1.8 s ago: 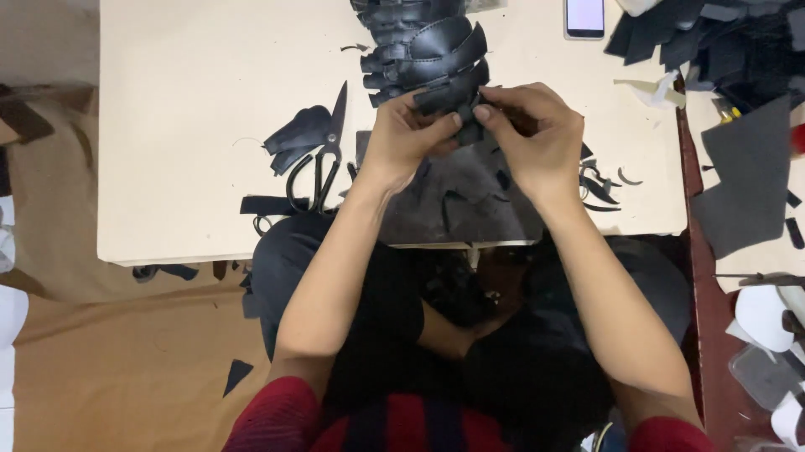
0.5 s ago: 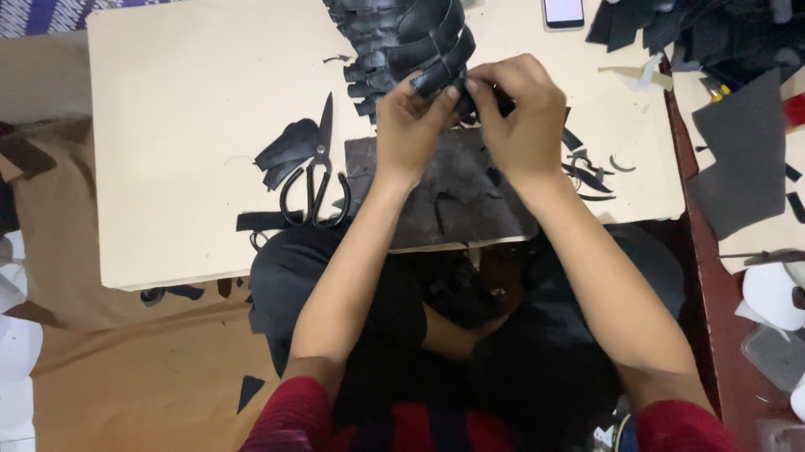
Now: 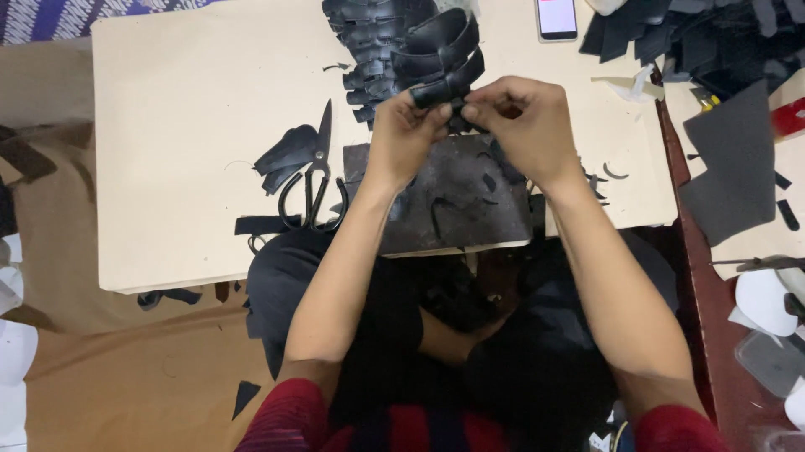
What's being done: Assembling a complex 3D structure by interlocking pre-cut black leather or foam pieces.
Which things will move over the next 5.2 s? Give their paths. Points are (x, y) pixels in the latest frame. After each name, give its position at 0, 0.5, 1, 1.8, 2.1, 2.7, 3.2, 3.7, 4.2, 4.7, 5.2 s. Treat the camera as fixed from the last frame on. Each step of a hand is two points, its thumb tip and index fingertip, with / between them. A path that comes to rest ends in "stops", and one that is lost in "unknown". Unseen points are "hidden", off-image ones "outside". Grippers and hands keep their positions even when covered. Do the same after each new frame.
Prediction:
black woven leather sandal upper: (440, 65) (448, 71) (455, 72) (464, 64) (468, 64) (436, 69) (459, 73) (463, 75) (471, 79) (448, 68) (444, 76)
left hand: (451, 108)/(454, 97) (456, 106)/(456, 102) (453, 110)/(447, 97) (447, 110)/(444, 92) (457, 114)/(455, 98) (453, 112)/(442, 103) (454, 118)/(446, 103) (440, 113)/(437, 103) (455, 126)/(450, 111) (430, 106)/(439, 107) (419, 109)/(432, 109)
right hand: (465, 107)/(467, 102) (451, 110)/(461, 98) (463, 113)/(460, 110) (473, 101)/(471, 105) (471, 98)/(477, 101) (453, 116)/(463, 104) (456, 112)/(467, 109) (455, 112)/(455, 116) (466, 124)/(469, 115) (473, 115)/(462, 124) (466, 123)/(461, 115)

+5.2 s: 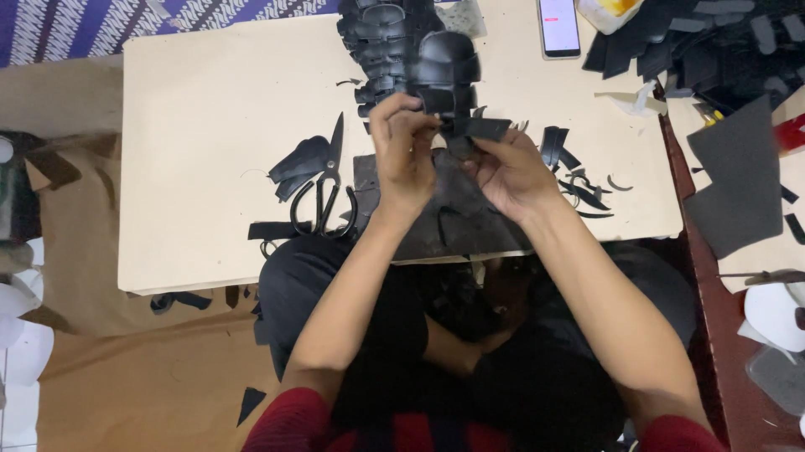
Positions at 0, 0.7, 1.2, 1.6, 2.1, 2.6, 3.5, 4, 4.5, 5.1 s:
black woven leather sandal upper: (449, 90) (459, 93) (462, 95) (449, 94) (439, 101) (442, 115) (456, 127) (453, 139) (461, 143) (471, 141)
left hand: (426, 121)/(438, 121) (449, 121)/(437, 129) (444, 125)/(439, 132) (451, 123)/(423, 108) (456, 144)/(439, 128) (445, 134)/(436, 137) (441, 121)/(436, 130) (437, 120)/(428, 131) (434, 120)/(438, 132) (460, 135)/(451, 145)
right hand: (470, 135)/(466, 128) (466, 122)/(463, 119) (467, 120)/(466, 117) (462, 128)/(472, 135) (460, 141)/(480, 144) (462, 137)/(473, 135) (467, 132)/(467, 120) (446, 144)/(461, 133) (480, 121)/(481, 121) (490, 127)/(496, 135)

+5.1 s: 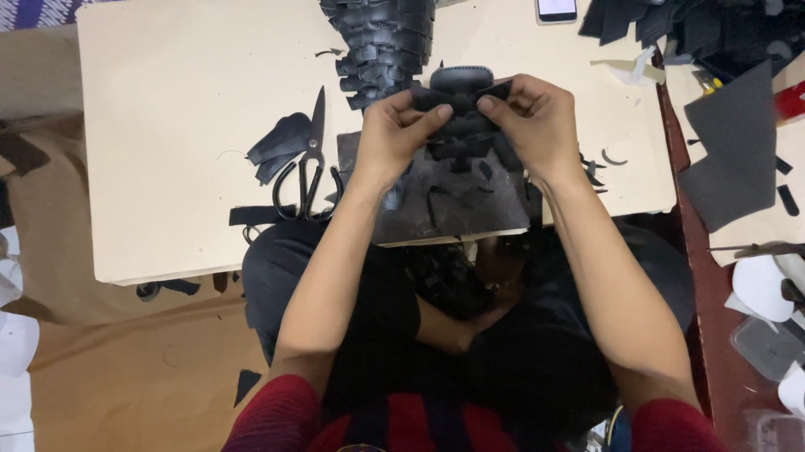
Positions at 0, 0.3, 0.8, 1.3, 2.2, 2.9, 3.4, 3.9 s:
black woven leather sandal upper: (460, 116) (462, 113) (446, 103) (450, 100) (442, 91) (458, 103) (458, 123) (458, 138)
left hand: (449, 109)/(439, 120) (446, 106)/(436, 124) (450, 117)/(443, 99) (457, 136)/(447, 98) (425, 107)/(419, 94) (435, 113)/(420, 118) (440, 135)/(429, 126) (470, 136)/(454, 126)
right hand: (481, 99)/(488, 108) (466, 127)/(479, 100) (462, 134)/(466, 119) (460, 129)/(463, 111) (476, 112)/(458, 95) (462, 116)/(467, 105) (462, 126)/(468, 116) (460, 135)/(467, 132)

